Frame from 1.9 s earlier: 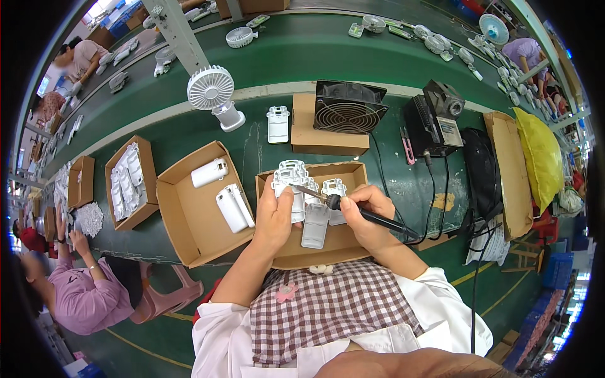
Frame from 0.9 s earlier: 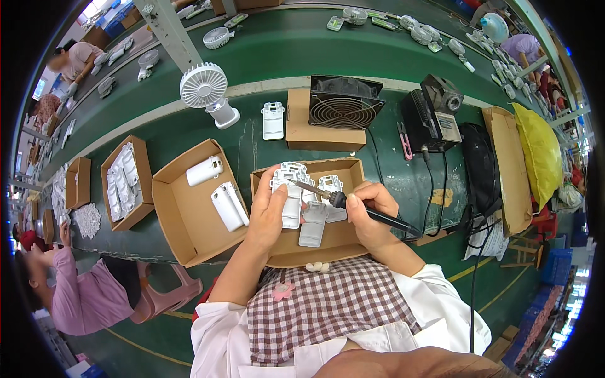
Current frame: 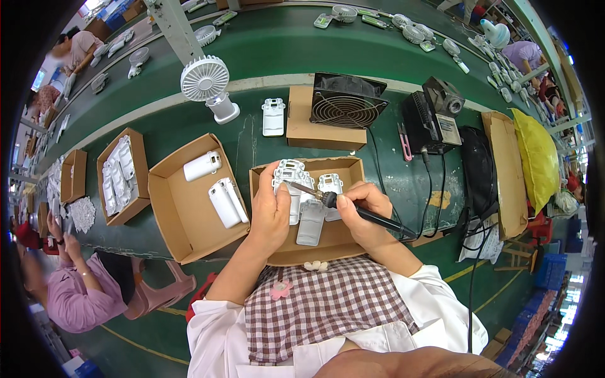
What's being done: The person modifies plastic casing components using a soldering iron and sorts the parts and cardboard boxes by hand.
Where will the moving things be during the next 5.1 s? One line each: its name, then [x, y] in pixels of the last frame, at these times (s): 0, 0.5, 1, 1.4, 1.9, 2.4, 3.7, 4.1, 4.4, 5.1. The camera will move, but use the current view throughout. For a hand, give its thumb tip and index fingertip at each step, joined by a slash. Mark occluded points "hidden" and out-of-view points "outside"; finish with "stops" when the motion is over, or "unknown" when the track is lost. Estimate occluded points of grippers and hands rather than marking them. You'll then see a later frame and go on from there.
black soldering iron: [348, 207] [347, 206] [355, 205] [357, 205] [349, 204] [349, 204] [364, 205] stops
white plastic casing: [287, 196] [288, 195] [287, 193] [317, 223] stops
white plastic casing: [289, 172] [288, 171] [287, 172] [284, 180] [283, 186] [284, 186] [286, 185] [282, 208] stops
left hand: [282, 186]/[280, 164] [282, 186]/[280, 163] [281, 185]/[280, 165] [295, 189]/[286, 168] [283, 181]/[289, 172] [283, 181]/[289, 172] [286, 185]/[289, 176] [224, 206]/[208, 181] [229, 213]/[215, 178] [226, 214]/[222, 190]
right hand: [338, 200]/[345, 201] [337, 199]/[343, 200] [348, 198]/[354, 199] [350, 198]/[356, 197] [340, 196]/[348, 200] [338, 197]/[344, 199] [354, 194]/[359, 198] [360, 192]/[366, 196] [358, 192]/[362, 196] [357, 192]/[361, 195]

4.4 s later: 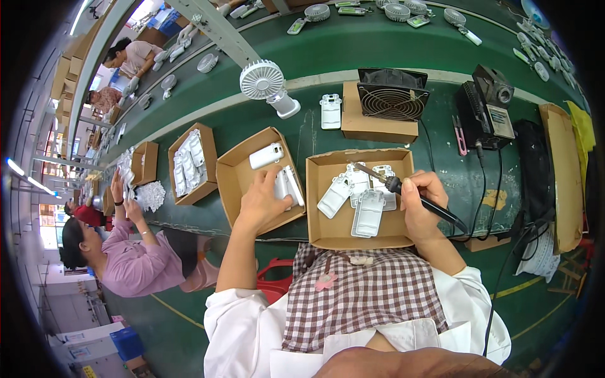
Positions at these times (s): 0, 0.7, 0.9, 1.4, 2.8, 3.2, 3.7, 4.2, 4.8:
white plastic casing: [267, 155] [267, 155] [267, 155] [267, 155] [268, 157] [259, 171] [288, 192] [289, 190] [269, 172]
white plastic casing: [282, 188] [284, 193] [267, 187] [253, 184] [292, 194] [292, 194] [292, 194] [291, 190] [268, 180]
white plastic casing: [294, 185] [294, 185] [294, 185] [294, 185] [294, 185] [294, 185] [292, 189] [291, 192] [266, 187]
left hand: [289, 199]/[277, 168] [286, 201]/[284, 179] [272, 205]/[276, 181] [256, 195]/[250, 167] [270, 166]/[265, 151] [264, 176]/[252, 159] [294, 197]/[272, 182] [298, 192]/[291, 177] [276, 193]/[263, 166]

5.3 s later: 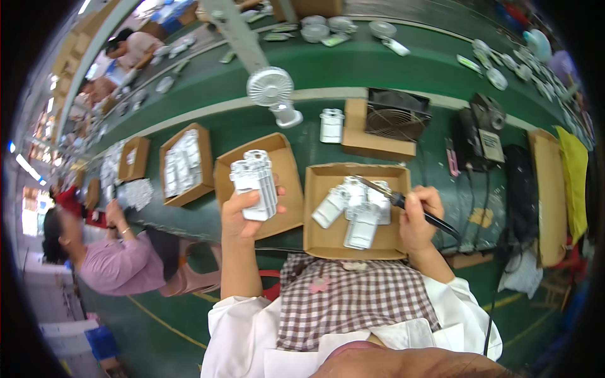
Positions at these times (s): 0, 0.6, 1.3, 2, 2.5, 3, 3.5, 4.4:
black soldering iron: [412, 208] [408, 211] [399, 207] [397, 207] [402, 207] [398, 207] [404, 209] [395, 209]
white plastic casing: [248, 191] [342, 187] [340, 190] [339, 190] [340, 192] [341, 192] [343, 193] [361, 226]
white plastic casing: [257, 186] [335, 177] [331, 180] [330, 181] [331, 182] [332, 182] [333, 183] [336, 190]
white plastic casing: [264, 180] [331, 169] [325, 170] stops
left hand: [258, 195]/[268, 167] [348, 187]/[339, 169] [346, 186]/[336, 169] [346, 187]/[336, 171] [347, 188]/[338, 172] [349, 190]/[341, 172] [350, 191]/[339, 170] [338, 184]/[333, 169]
right hand: [410, 195]/[412, 202] [407, 202]/[410, 204] [395, 199]/[399, 202] [393, 199]/[398, 202] [399, 199]/[402, 203] [394, 198]/[398, 202] [402, 201]/[405, 203] [389, 202]/[394, 203]

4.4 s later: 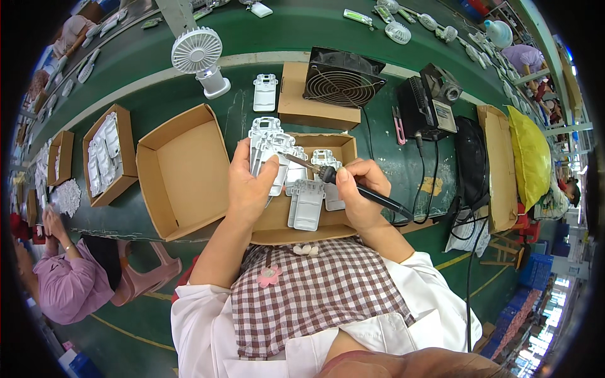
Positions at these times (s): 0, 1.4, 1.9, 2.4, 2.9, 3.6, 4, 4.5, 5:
white plastic casing: [275, 166] [280, 169] [278, 208] [278, 208] [278, 208] [278, 208] [278, 208] hidden hidden
white plastic casing: [263, 145] [269, 146] [265, 143] [264, 144] [265, 144] [266, 145] [275, 145] [270, 158] [273, 163]
left hand: [276, 158]/[268, 141] [280, 163]/[273, 144] [277, 158]/[272, 144] [274, 159]/[272, 145] [274, 159]/[274, 144] [275, 162]/[273, 145] [287, 166]/[280, 145] [273, 156]/[277, 149] [275, 158]/[281, 152]
right hand: [338, 175]/[344, 176] [344, 173]/[349, 176] [342, 175]/[347, 177] [335, 176]/[341, 177] [337, 174]/[343, 176] [335, 172]/[341, 175] [356, 171]/[359, 177] [339, 172]/[345, 174] [334, 174]/[339, 178]

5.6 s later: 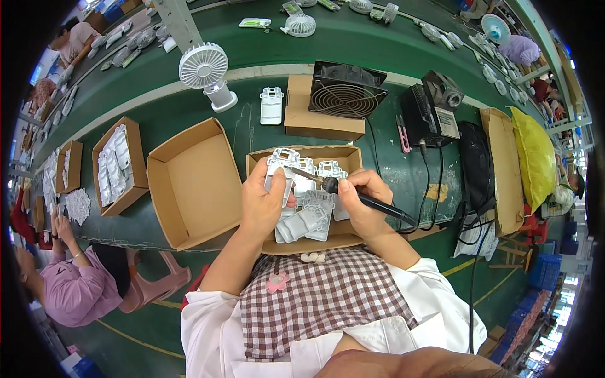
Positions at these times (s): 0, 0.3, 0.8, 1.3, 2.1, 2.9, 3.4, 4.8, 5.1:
black soldering iron: [348, 193] [348, 192] [349, 192] [360, 193] [359, 188] [359, 185] [361, 183] [372, 185] [418, 196]
white plastic casing: [279, 175] [279, 174] [283, 176] [283, 176] [295, 184] stops
left hand: [282, 170]/[289, 164] [282, 169]/[288, 164] [285, 172]/[291, 165] [286, 174]/[291, 165] [213, 168]/[200, 149] [226, 232]/[226, 220] [193, 239]/[202, 230] [252, 231]/[239, 220] [244, 222]/[233, 219]
right hand: [340, 184]/[346, 187] [339, 185]/[345, 186] [341, 185]/[346, 186] [352, 185]/[357, 188] [355, 176]/[359, 183] [354, 175]/[355, 178] [356, 173]/[358, 177] [374, 171]/[372, 176] [428, 185]/[424, 190]

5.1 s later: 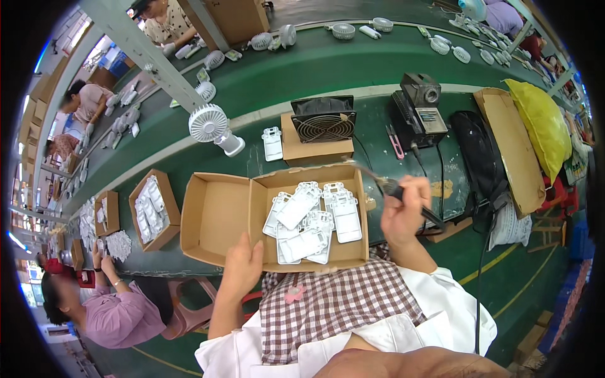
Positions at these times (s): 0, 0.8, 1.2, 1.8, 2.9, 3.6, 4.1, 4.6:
black soldering iron: [402, 197] [459, 194] [452, 185] [446, 176] [454, 183] [382, 217] [372, 213] [371, 215]
shallow cardboard box with worn edge: [308, 217] [282, 47] [297, 28] [279, 30] [258, 99] [331, 218] stops
shallow cardboard box: [217, 218] [217, 218] [217, 218] [217, 218] [217, 218] [217, 218] [132, 204] [122, 186]
white plastic casing: [298, 205] [263, 35] hidden hidden hidden hidden hidden hidden
left hand: [260, 244]/[251, 243] [204, 60]/[218, 68] [269, 23]/[272, 26] [273, 35]/[251, 39] [210, 167]/[173, 126] [262, 251]/[244, 238] [156, 251]/[149, 251] [120, 209]/[113, 200]
right hand: [409, 184]/[407, 189] [473, 192]/[462, 193] [464, 179]/[455, 181] [458, 170]/[451, 174] [459, 190]/[461, 181] [374, 219]/[380, 209] [368, 215]/[374, 204] [368, 217]/[377, 204]

